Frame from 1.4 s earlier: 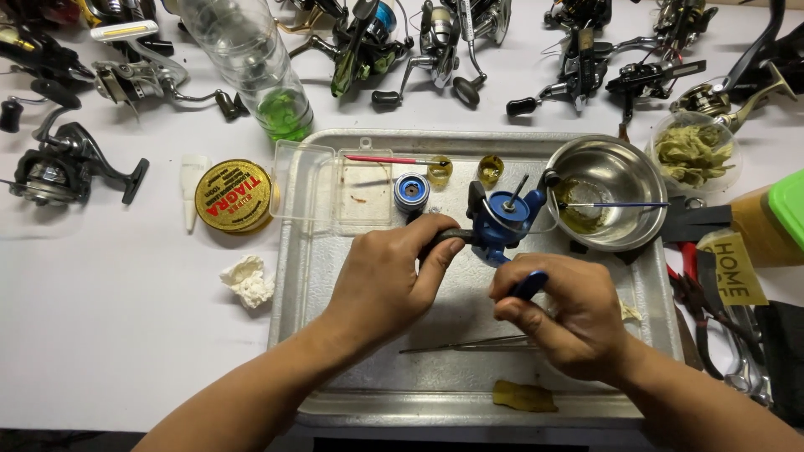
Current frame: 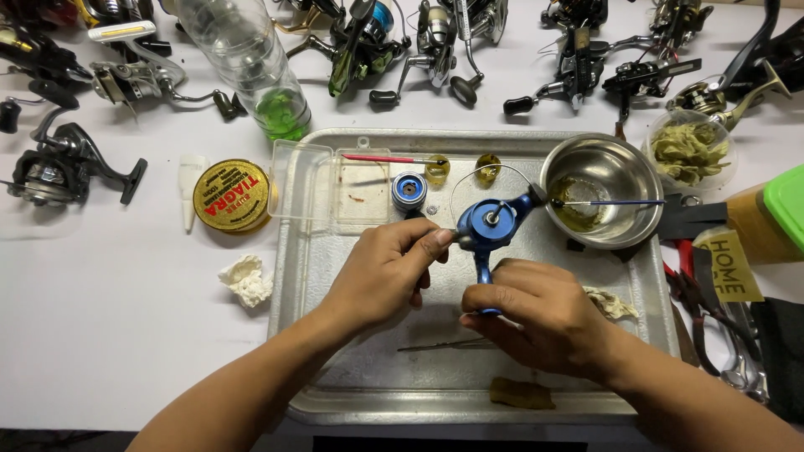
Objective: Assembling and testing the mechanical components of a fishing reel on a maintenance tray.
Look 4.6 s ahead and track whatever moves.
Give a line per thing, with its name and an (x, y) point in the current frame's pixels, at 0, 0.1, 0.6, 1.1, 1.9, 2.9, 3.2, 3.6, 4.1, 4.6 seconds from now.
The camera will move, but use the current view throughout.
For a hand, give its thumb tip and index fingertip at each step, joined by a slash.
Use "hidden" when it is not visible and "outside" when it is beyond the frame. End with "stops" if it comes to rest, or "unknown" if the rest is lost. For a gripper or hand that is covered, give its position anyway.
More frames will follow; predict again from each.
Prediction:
blue spinning fishing reel: (487, 232) (487, 231) (504, 231) (491, 248) (486, 243) (492, 236) (487, 232) (488, 229) (486, 228) (484, 224)
left hand: (447, 230)/(442, 266) (448, 230)/(445, 264) (470, 291)/(471, 240) (478, 318)/(443, 293) (438, 220)/(420, 225) (454, 239)/(444, 227) (449, 236)/(439, 226) (444, 232)/(432, 225) (447, 236)/(439, 230) (456, 242)/(435, 229)
right hand: (462, 317)/(469, 305) (463, 316)/(470, 304) (557, 235)/(542, 239) (546, 255)/(525, 256) (499, 318)/(494, 298) (556, 286)/(524, 242) (525, 234)/(526, 241) (504, 252)/(510, 240) (507, 248)/(519, 238) (529, 278)/(474, 260)

